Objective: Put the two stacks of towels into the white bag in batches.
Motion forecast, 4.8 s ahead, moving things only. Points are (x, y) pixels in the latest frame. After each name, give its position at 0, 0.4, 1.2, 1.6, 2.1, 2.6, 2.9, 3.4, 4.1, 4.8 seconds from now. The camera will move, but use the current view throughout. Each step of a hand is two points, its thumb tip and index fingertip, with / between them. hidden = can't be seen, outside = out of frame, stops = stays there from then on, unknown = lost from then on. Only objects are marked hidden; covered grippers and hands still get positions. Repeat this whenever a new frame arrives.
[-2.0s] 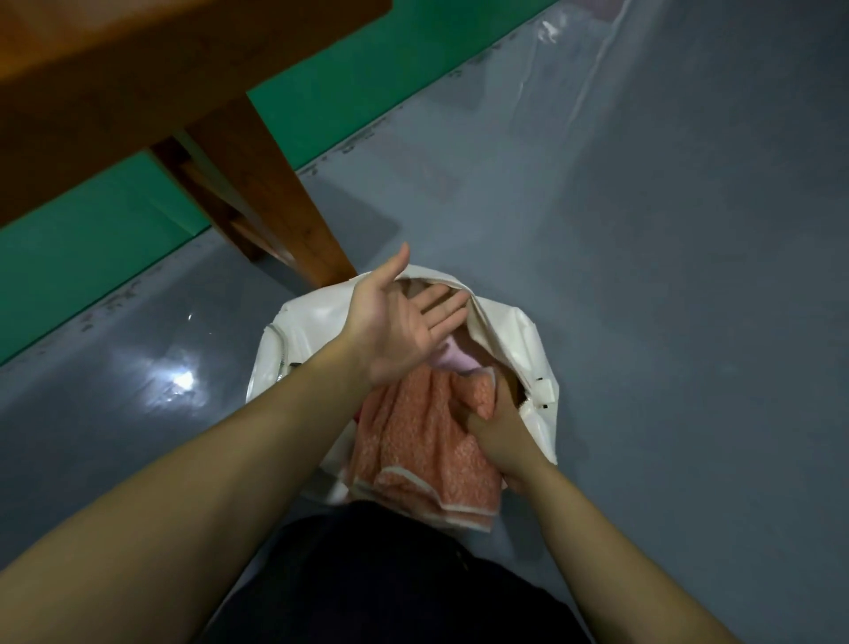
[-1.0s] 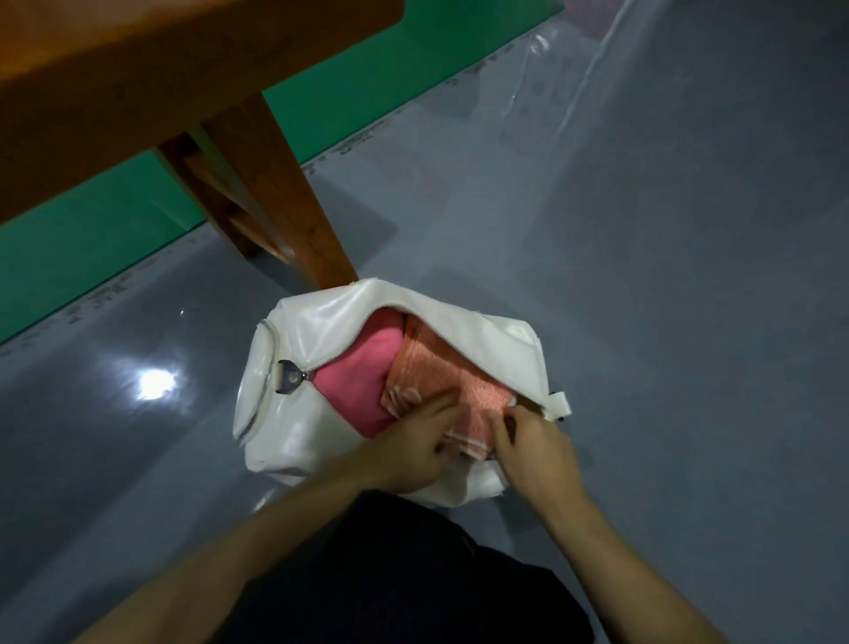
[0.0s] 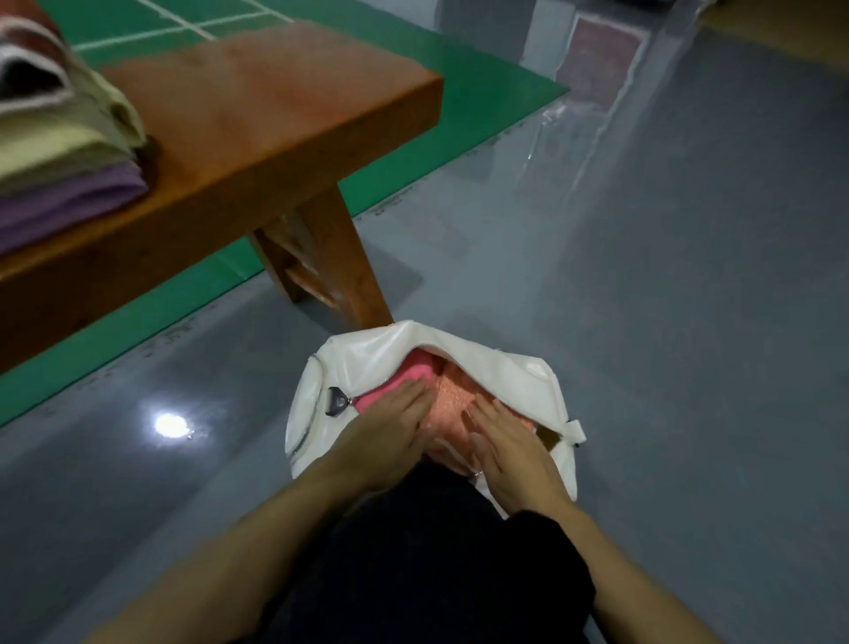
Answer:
rust and yellow towel stack: (46, 106) (46, 106) outside outside outside (312, 16) (467, 204) (492, 452) (476, 423) (479, 410)
left hand: (437, 424)/(432, 390) (356, 323)/(360, 240) outside outside outside outside (342, 238)/(446, 276) (475, 420)/(430, 388) (462, 389)/(452, 336) (484, 398)/(478, 382)
right hand: (475, 435)/(468, 408) (412, 305)/(403, 254) outside outside outside outside (542, 159)/(474, 173) (519, 428)/(504, 435) (504, 377)/(510, 364) (520, 374)/(534, 361)

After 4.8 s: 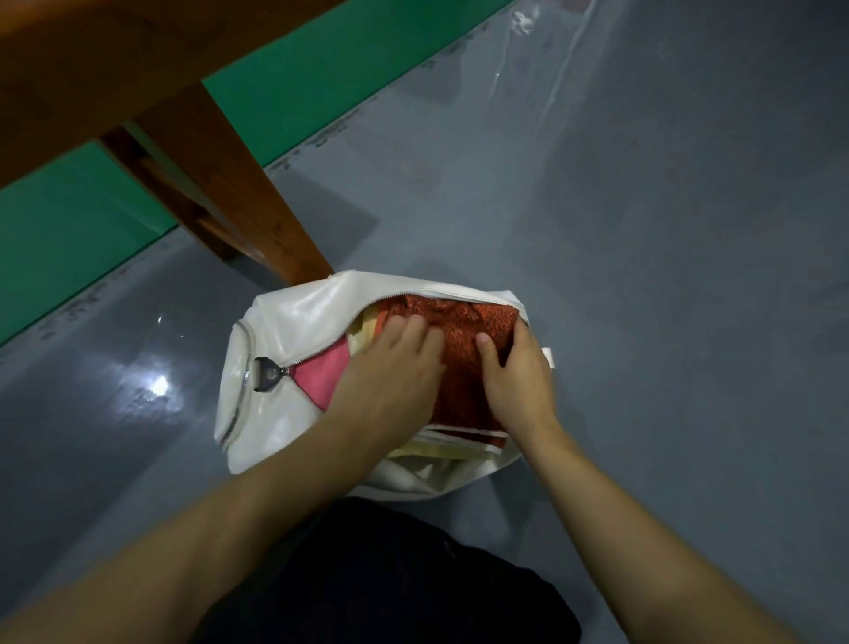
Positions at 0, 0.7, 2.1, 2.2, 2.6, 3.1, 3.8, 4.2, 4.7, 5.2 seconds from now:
white zippered bag: (378, 382) (378, 382) (381, 388) (377, 392) (360, 400) stops
rust and yellow towel stack: (440, 376) (444, 375) (422, 365) (422, 366) (449, 370) stops
purple and yellow towel stack: hidden hidden hidden hidden hidden hidden hidden hidden (366, 387) (429, 414)
left hand: (442, 367)/(435, 348) (443, 375)/(436, 338) (346, 413)/(328, 426) (339, 409)/(322, 427) (268, 329)/(277, 303) unknown
right hand: (485, 333)/(502, 315) (479, 373)/(490, 355) (382, 418)/(374, 377) (380, 410)/(372, 377) (336, 300)/(337, 259) unknown

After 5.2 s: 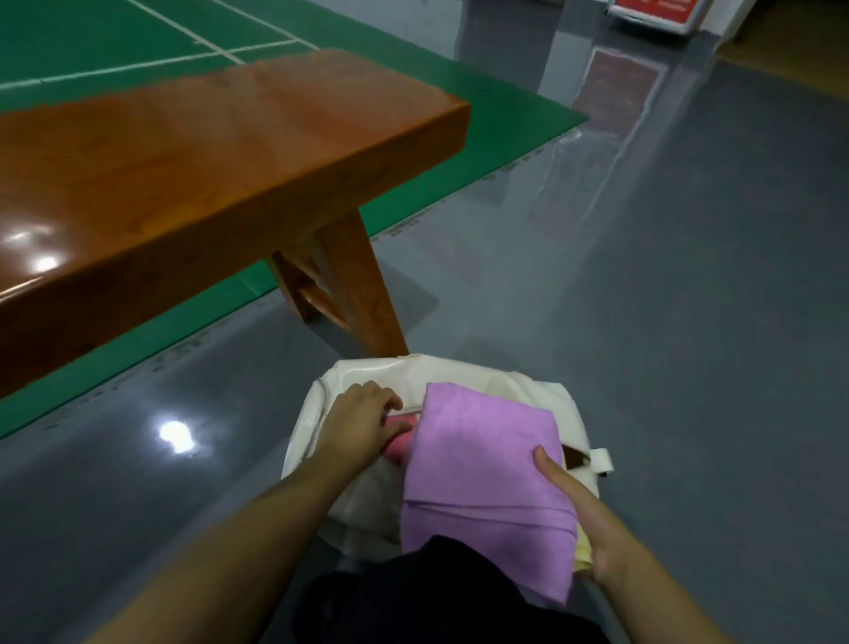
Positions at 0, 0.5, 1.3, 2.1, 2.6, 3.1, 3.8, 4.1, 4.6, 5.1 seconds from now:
white zippered bag: (440, 454) (442, 451) (441, 445) (437, 452) (442, 450) (433, 449) (427, 447) (425, 458) (433, 447) (433, 438)
purple and yellow towel stack: (488, 481) (485, 482) (409, 411) (427, 430) (424, 423) (423, 433) (426, 423) (394, 414) stops
left hand: (413, 415)/(400, 404) (395, 411)/(387, 413) (380, 350)/(376, 359) (455, 432)/(470, 427) (394, 411)/(401, 439) (401, 436)/(411, 472) (344, 431)/(325, 476) (349, 433)/(347, 468) (362, 385)/(357, 402) (299, 366)/(309, 373)
right hand: (527, 455)/(505, 491) (542, 432)/(512, 458) (467, 358)/(457, 379) (493, 429)/(478, 482) (442, 500)/(441, 485) (420, 486)/(421, 535) (386, 451)/(377, 430) (425, 410)/(409, 469) (482, 366)/(500, 415) (488, 364)/(501, 404)

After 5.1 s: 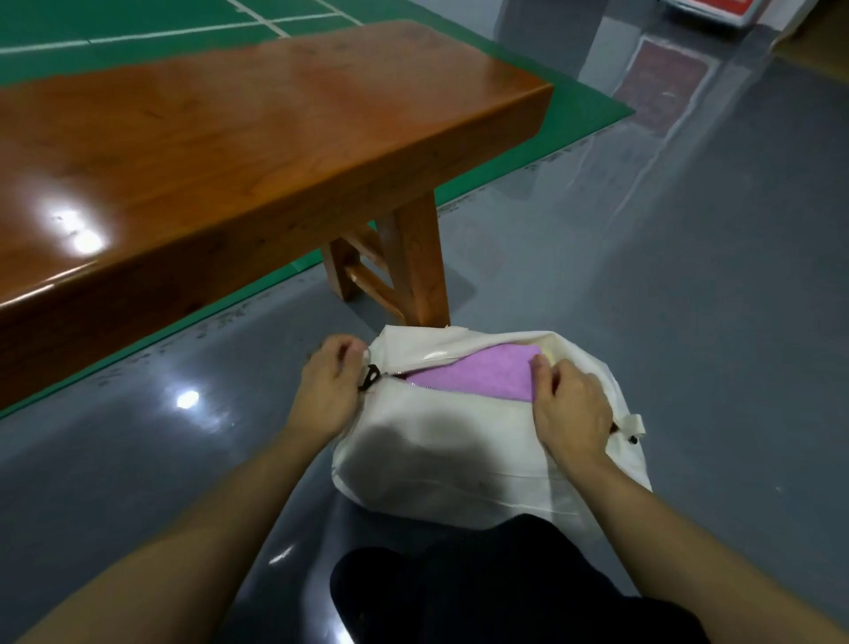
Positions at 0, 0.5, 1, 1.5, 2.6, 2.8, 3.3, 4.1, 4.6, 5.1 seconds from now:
white zippered bag: (484, 425) (474, 428) (467, 427) (470, 428) (478, 433) stops
left hand: (358, 343)/(366, 350) (378, 384)/(379, 376) (356, 368)/(354, 367) (356, 365)/(356, 361) (342, 362)/(342, 359) (338, 362)/(340, 360) (339, 367)/(345, 362) (341, 377)/(347, 372) (335, 363)/(338, 359) (322, 347)/(322, 342)
right hand: (545, 355)/(554, 397) (397, 359)/(395, 364) (574, 318)/(548, 376) (567, 327)/(543, 341) (523, 352)/(516, 387) (378, 376)/(377, 396) (361, 364)/(362, 381) (363, 383)/(361, 398) (398, 367)/(400, 384) (667, 417)/(656, 439)

